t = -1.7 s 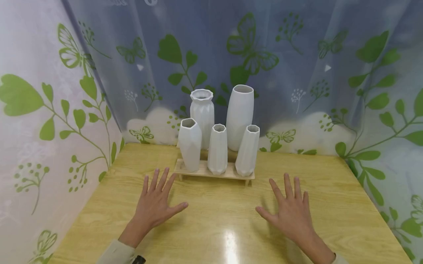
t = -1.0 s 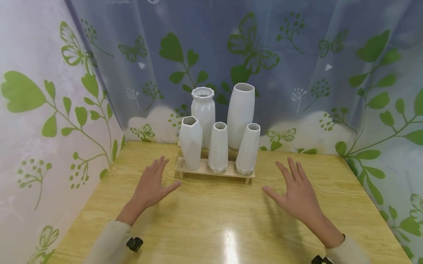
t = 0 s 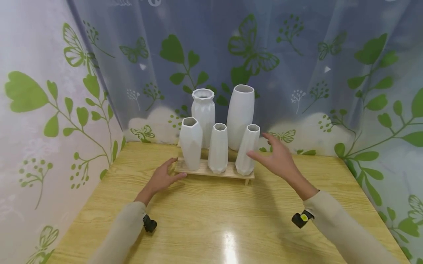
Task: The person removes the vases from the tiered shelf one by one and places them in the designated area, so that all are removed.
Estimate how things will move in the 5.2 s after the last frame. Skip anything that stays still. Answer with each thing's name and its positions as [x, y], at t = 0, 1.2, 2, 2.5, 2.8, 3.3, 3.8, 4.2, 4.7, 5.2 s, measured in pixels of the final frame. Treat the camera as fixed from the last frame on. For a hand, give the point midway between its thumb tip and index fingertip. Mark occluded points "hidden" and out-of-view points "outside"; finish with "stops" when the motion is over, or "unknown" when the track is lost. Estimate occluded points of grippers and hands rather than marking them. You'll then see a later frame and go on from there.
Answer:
slim white ribbed vase: [248, 150] [248, 151] [261, 150] [282, 149] [297, 148] [312, 146] [324, 147] [331, 149] [338, 151] [339, 152]
right hand: [254, 141] [246, 140] [258, 140] [280, 140] [294, 139] [308, 138] [319, 138] [328, 139] [335, 142] [336, 143]

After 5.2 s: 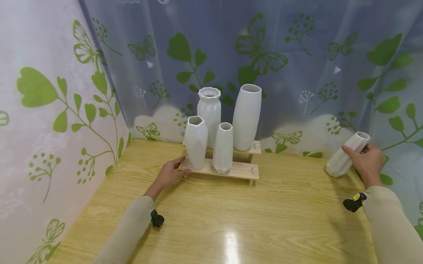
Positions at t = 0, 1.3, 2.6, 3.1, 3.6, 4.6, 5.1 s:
right hand: [344, 145] [352, 146] [311, 145] [289, 142] [266, 141] [230, 141] [223, 141]

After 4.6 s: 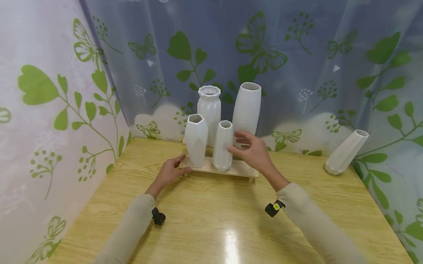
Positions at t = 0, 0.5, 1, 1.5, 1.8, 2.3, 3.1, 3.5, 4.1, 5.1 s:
slim white ribbed vase: [223, 146] [223, 146] [223, 146] [223, 146] [226, 146] [235, 147] [261, 147] [274, 146] [294, 143] [313, 144]
right hand: [230, 140] [223, 140] [223, 140] [223, 141] [225, 140] [234, 141] [261, 140] [272, 139] [290, 137] [309, 138]

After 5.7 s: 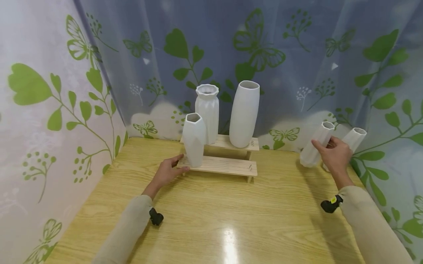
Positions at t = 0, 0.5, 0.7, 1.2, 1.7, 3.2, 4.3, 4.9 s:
right hand: [312, 139] [313, 141] [314, 140] [316, 140] [322, 140] [278, 140] [224, 137] [204, 133]

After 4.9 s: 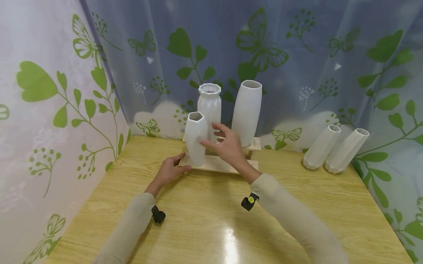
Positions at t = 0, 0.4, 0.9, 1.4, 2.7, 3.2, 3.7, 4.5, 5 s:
white faceted vase with pentagonal mouth: [196, 139] [196, 139] [196, 139] [196, 138] [214, 144] [226, 147] [241, 149] [270, 150] [286, 148]
right hand: [206, 132] [200, 131] [198, 132] [197, 132] [215, 137] [227, 140] [242, 142] [271, 143] [287, 140]

